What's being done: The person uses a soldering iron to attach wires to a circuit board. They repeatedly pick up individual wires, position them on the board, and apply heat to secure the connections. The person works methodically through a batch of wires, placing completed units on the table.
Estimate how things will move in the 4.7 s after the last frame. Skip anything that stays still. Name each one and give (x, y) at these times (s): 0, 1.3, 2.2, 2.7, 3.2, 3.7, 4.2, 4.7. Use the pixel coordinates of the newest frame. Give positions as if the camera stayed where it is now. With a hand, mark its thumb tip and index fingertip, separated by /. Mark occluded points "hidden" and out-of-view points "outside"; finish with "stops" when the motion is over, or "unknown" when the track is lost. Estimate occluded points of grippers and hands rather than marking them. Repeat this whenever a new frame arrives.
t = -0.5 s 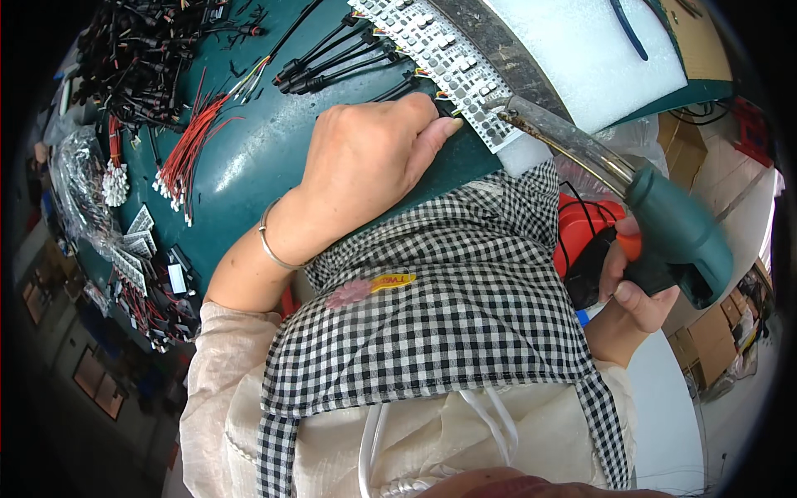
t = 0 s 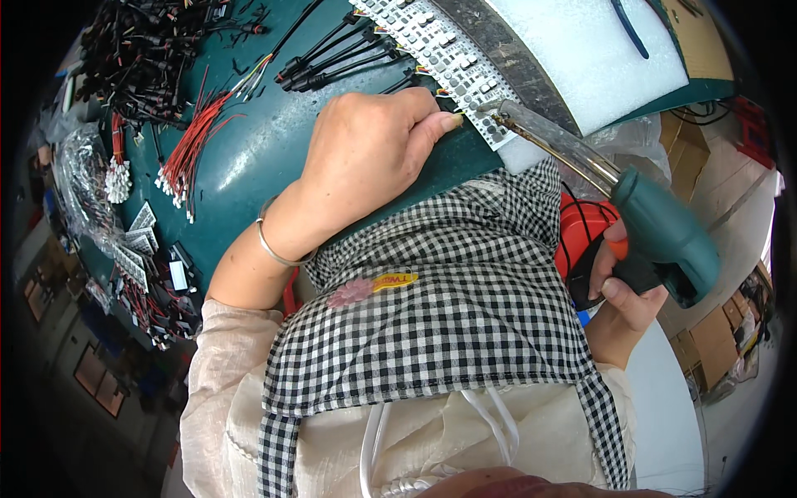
green soldering gun: (648, 212) (671, 207) (662, 226) (654, 227) (630, 220) (622, 219) (659, 219) (628, 225)
short black connector cable: (443, 107) hidden (452, 113) (452, 113) (454, 116) stops
right hand: (605, 283)/(618, 217) (628, 279)/(639, 202) (618, 294)/(629, 217) (610, 293)/(625, 217) (588, 284)/(615, 215) (581, 277)/(604, 224) (611, 288)/(619, 220) (583, 285)/(604, 235)

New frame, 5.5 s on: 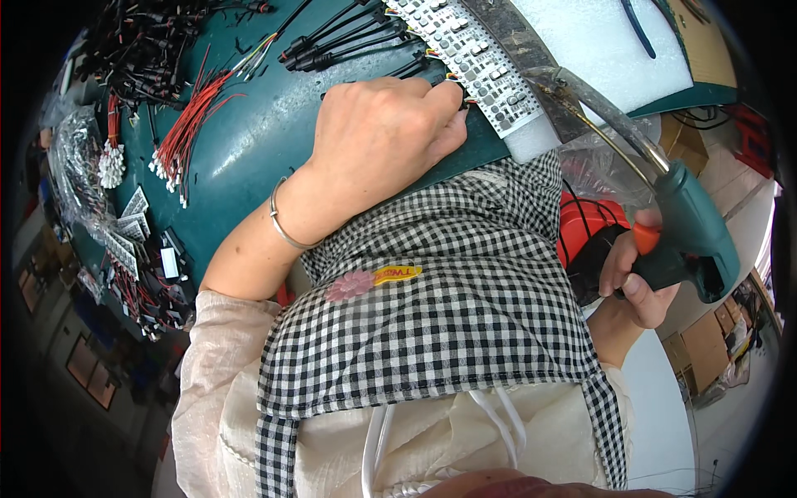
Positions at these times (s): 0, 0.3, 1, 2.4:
green soldering gun: (682, 205) (680, 204) (671, 209) (649, 218)
left hand: (453, 114)/(427, 116) (454, 112)/(428, 116) (446, 116)/(437, 106) (459, 108)/(441, 99)
right hand: (633, 277)/(647, 199) (629, 276)/(640, 197) (626, 280)/(639, 204) (600, 284)/(623, 236)

